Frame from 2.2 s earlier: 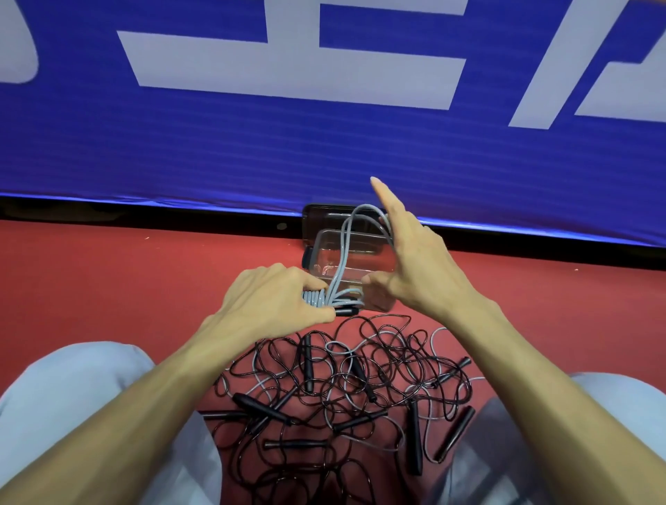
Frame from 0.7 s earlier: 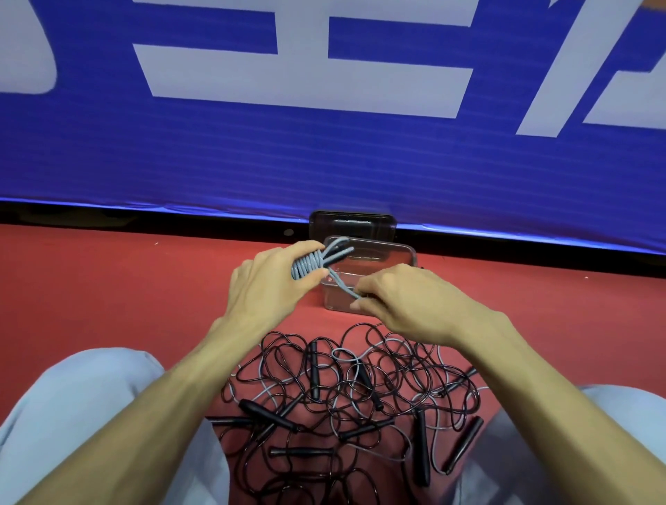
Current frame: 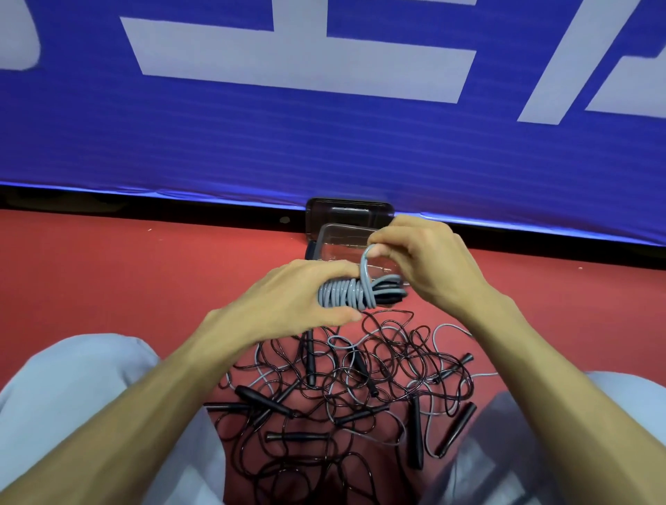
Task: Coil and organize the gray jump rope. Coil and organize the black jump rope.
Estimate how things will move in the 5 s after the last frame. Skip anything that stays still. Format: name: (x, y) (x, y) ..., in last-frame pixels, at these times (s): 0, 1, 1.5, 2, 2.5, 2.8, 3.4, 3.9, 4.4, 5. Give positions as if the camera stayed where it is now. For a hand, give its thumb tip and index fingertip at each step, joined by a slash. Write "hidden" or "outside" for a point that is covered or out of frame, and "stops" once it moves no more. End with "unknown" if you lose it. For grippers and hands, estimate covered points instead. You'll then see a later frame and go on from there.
gray jump rope with black handles: (346, 293) (306, 235) (310, 246) (310, 243) (322, 255) (329, 260) (331, 262) (311, 271) (261, 278) (199, 359)
left hand: (368, 318)/(371, 277) (338, 234)/(327, 221) (333, 249)/(328, 234) (344, 247)/(335, 231) (347, 258)/(341, 245) (348, 262)/(343, 234) (355, 267)/(347, 239) (334, 278)/(328, 260) (288, 278)/(287, 270) (219, 366)/(205, 376)
right hand: (363, 243)/(364, 242) (342, 280)/(362, 308) (355, 271)/(335, 266) (353, 238)/(349, 248) (354, 266)/(368, 284) (355, 254)/(369, 269) (350, 243)/(372, 261) (352, 221)/(351, 235) (308, 229)/(299, 222) (265, 353)/(267, 356)

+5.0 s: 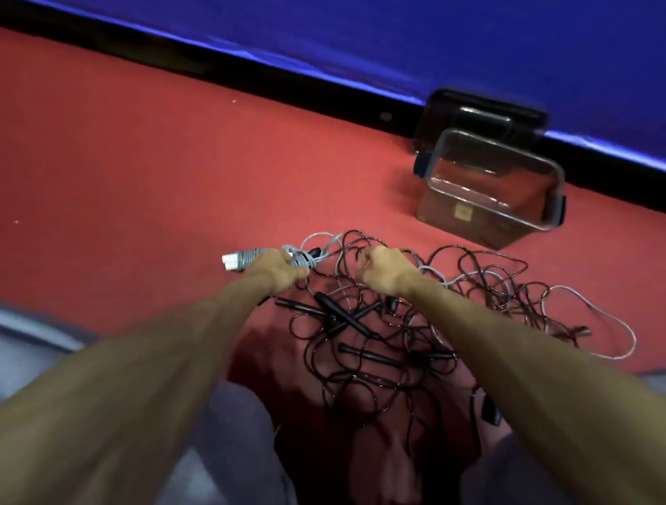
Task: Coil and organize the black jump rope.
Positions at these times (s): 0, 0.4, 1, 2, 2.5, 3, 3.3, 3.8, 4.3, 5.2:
gray jump rope with black handles: (291, 260) (277, 289) (296, 295) stops
black jump rope: (341, 313) (338, 319) (394, 246) (491, 89) (548, 190) (517, 143) (472, 80) (448, 110) (551, 207) (389, 56)
left hand: (309, 272)/(294, 278) (275, 290)/(263, 278) (411, 250)/(387, 246) (527, 84)/(522, 124) (577, 206)/(606, 182) (566, 119)/(572, 126) (518, 13)/(527, 38) (493, 59)/(506, 74) (590, 206)/(609, 206) outside
right hand: (363, 272)/(362, 275) (352, 331)/(357, 319) (418, 257)/(410, 251) (604, 126)/(595, 138) outside outside/(643, 94) (466, 226)/(463, 186) (620, 104)/(599, 119) outside (511, 196)/(498, 201)

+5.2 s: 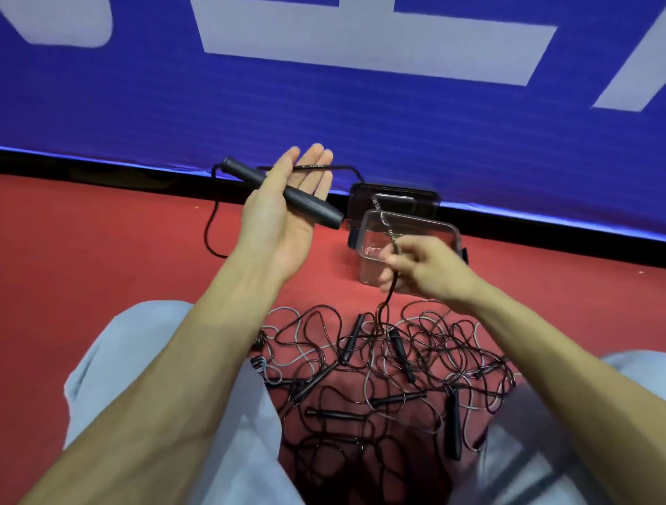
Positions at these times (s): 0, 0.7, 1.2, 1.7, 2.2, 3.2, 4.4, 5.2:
black jump rope: (284, 194) (388, 259) (318, 210) (269, 225) (374, 265) (278, 196) (353, 243) (306, 208)
left hand: (297, 157)/(308, 151) (406, 255)/(411, 264) (323, 168)/(341, 167) (258, 189)/(280, 193) (404, 249)/(413, 248) (274, 150)/(282, 146) (383, 223)/(385, 217) (333, 180)/(335, 172)
right hand: (387, 258)/(380, 262) (487, 164)/(469, 171) (384, 239)/(363, 242) (397, 254)/(398, 278) (456, 171)/(454, 172) (379, 298)/(367, 297) (430, 191)/(415, 209) (417, 175)/(412, 179)

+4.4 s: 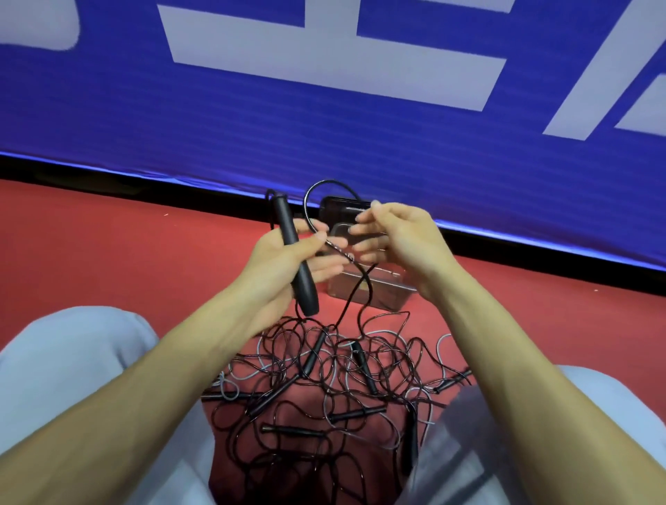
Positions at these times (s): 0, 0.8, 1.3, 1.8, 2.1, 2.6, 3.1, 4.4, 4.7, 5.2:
black jump rope: (296, 254) (246, 218) (325, 275) (262, 234) (228, 216) (271, 249) (310, 271) (296, 263) (300, 269) (316, 264)
left hand: (325, 235)/(327, 229) (274, 191)/(279, 183) (354, 278)/(360, 281) (279, 194)/(280, 197) (235, 172)/(249, 169) (298, 228)/(304, 222) (341, 258)/(346, 257) (324, 242)/(331, 252) (332, 252)/(327, 259) (334, 277)/(334, 261)
right hand: (372, 205)/(357, 222) (352, 189)/(345, 192) (402, 190)/(385, 197) (335, 214)/(299, 268) (316, 287)/(317, 303) (368, 189)/(357, 196) (390, 187)/(376, 187) (322, 271)/(320, 267) (364, 221)/(348, 212) (347, 212)/(337, 257)

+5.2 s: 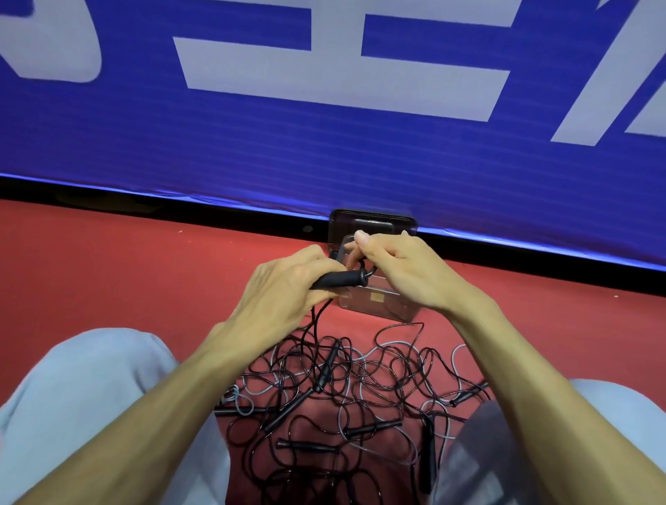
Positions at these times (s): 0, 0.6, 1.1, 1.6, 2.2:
black jump rope: (328, 280) (339, 281) (328, 255) (328, 260) (341, 252)
left hand: (346, 293)/(346, 276) (364, 281)/(366, 282) (342, 268)/(318, 283) (328, 276)/(310, 289) (345, 280)/(338, 284)
right hand: (357, 230)/(348, 273) (358, 209)/(379, 260) (374, 194)/(376, 241) (359, 213)/(371, 254) (376, 197)/(380, 238)

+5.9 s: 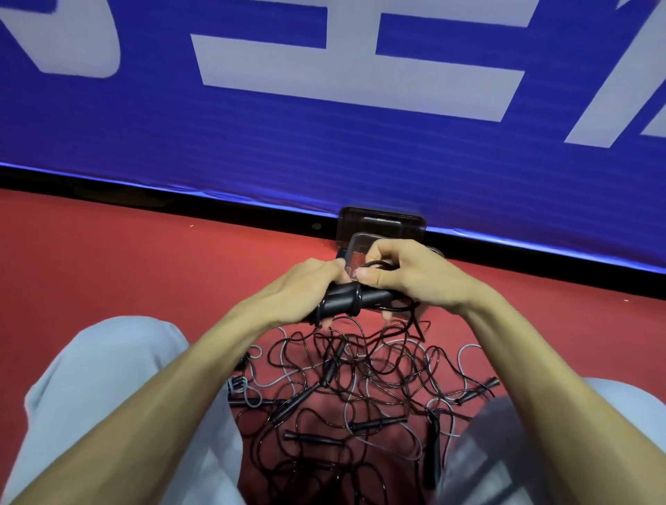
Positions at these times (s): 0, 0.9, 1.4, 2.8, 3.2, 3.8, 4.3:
black jump rope: (352, 299) (367, 252) (326, 232) hidden (332, 221) (334, 265) (371, 317)
left hand: (345, 257)/(348, 296) (349, 278)/(366, 255) (320, 245)/(325, 235) unknown
right hand: (352, 274)/(370, 274) (401, 205)/(371, 244) (361, 293)/(359, 294) unknown

